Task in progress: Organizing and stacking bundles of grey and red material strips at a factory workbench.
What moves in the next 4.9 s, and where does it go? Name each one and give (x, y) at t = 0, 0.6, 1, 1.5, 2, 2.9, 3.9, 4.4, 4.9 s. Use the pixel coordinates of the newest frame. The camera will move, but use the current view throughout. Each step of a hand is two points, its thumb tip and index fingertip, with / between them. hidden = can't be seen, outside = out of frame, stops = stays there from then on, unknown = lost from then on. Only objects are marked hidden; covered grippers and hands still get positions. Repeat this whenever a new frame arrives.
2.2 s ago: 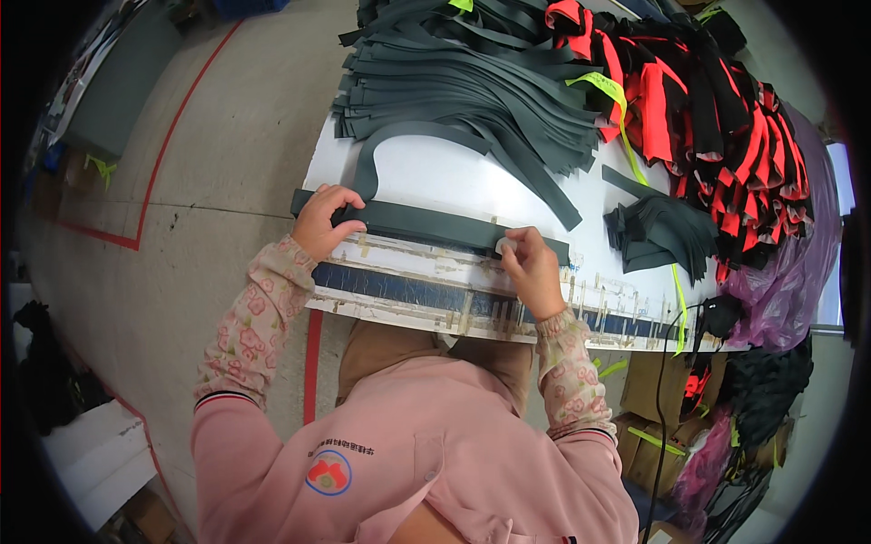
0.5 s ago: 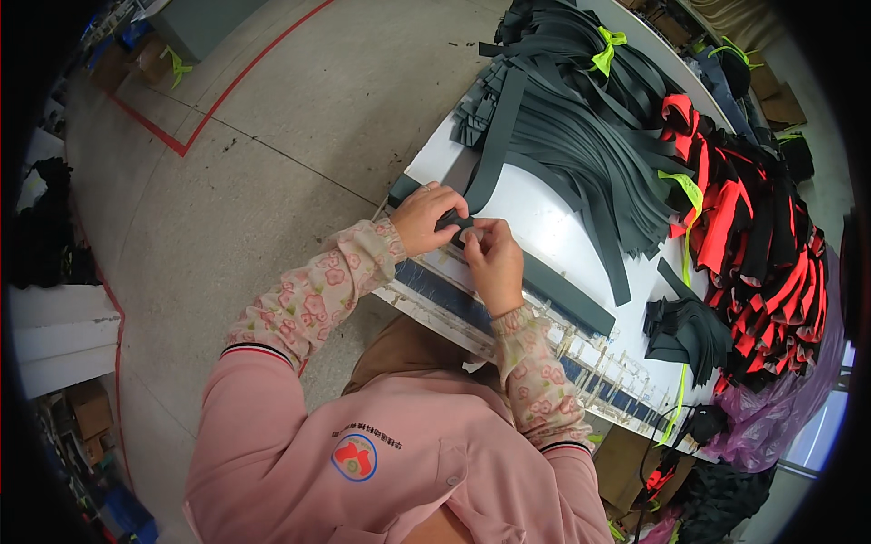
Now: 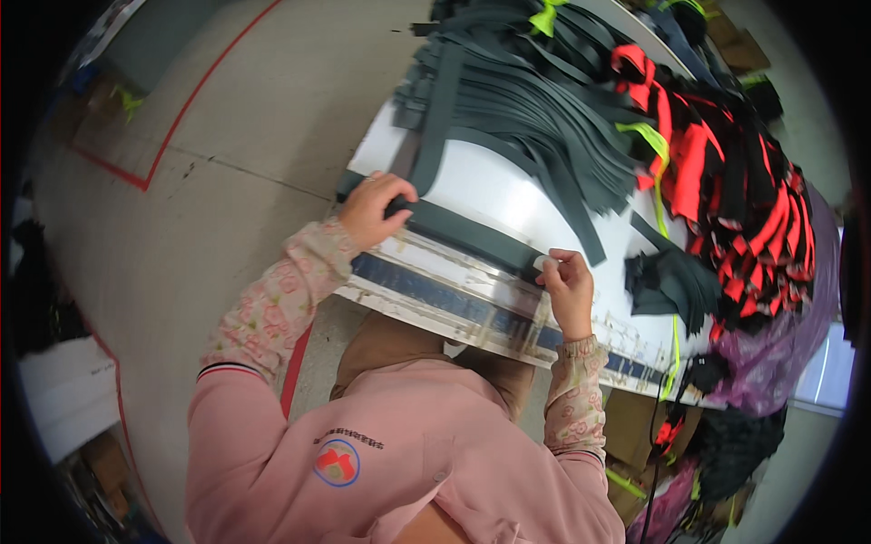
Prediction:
white tailor's chalk: (543, 264) (539, 271) (531, 221) (423, 221) (541, 262) (500, 277) (524, 249) (533, 272) (498, 216)
grey fabric strip: (437, 120) (438, 125) (442, 110) (438, 97) (439, 98) (444, 104) (440, 96) stops
grey fabric strip: (465, 233) (473, 235) (476, 131) (468, 109) (471, 109) (486, 112) (487, 118) (496, 129) hidden
grey fabric strip: hidden hidden (463, 233) (491, 244) (467, 234) (480, 210) (454, 116) (464, 112) (463, 113)
grey fabric strip: hidden hidden hidden hidden hidden hidden (461, 233) (471, 235) (489, 124)
right hand: (545, 262)/(548, 256) (536, 276)/(542, 268) (536, 225)/(560, 190) (424, 221)/(432, 212) (542, 260)/(546, 255) (505, 276)/(510, 242) (530, 248)/(532, 242) (536, 274)/(542, 267) (502, 223)/(524, 183)

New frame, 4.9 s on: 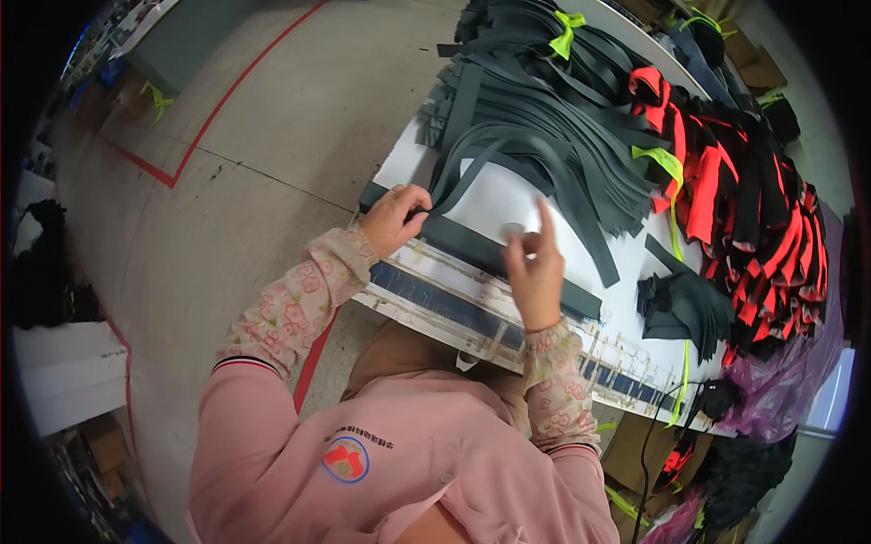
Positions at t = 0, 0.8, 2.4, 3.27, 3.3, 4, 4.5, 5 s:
white tailor's chalk: (513, 233) (533, 263) (441, 237) (544, 287) (545, 287) (473, 235) (440, 239) (547, 287)
grey fabric strip: (508, 143) (469, 132) (470, 126) (467, 133) (467, 133) hidden hidden hidden
grey fabric strip: (474, 246) (474, 246) (489, 151) (494, 155) (494, 155) hidden hidden hidden
grey fabric strip: hidden hidden (504, 260) (487, 250) (488, 250) (490, 133) (484, 134) (477, 144)
grey fabric strip: hidden hidden hidden hidden hidden (458, 239) (503, 261) (487, 251)
left hand: (419, 217)/(422, 204) (424, 228)/(430, 213) (426, 219)/(432, 214) (420, 234)/(426, 215) (420, 234)/(426, 215) (423, 223)/(431, 220) (427, 230)/(434, 220) (423, 235)/(426, 218)
right hand: (516, 239)/(539, 201) (539, 260)/(541, 256) (445, 235)/(451, 227) (549, 290)/(554, 283) (550, 289)/(554, 282) (476, 237)/(484, 214) (446, 235)/(451, 227) (550, 290)/(556, 284)

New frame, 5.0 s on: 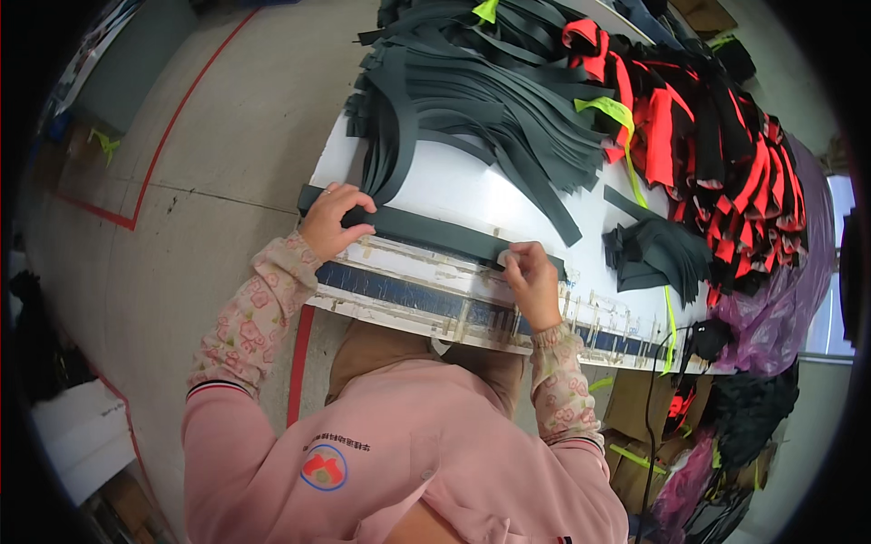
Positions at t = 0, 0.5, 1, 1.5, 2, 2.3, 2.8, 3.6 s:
white tailor's chalk: (506, 258) (477, 269) (392, 226) (415, 227) (504, 259) (507, 258) (449, 280) (388, 226)
grey fabric strip: (435, 233) (435, 231) (399, 124) (398, 127) (398, 137) (396, 135) (401, 126) hidden
grey fabric strip: hidden hidden (460, 242) (397, 226) (435, 232) (434, 232) (426, 229) (413, 114)
right hand: (510, 260)/(515, 253) (479, 272)/(476, 254) (393, 225)/(398, 215) (419, 227)/(423, 219) (507, 262)/(512, 256) (513, 257)/(518, 250) (449, 283)/(444, 263) (388, 224)/(396, 216)

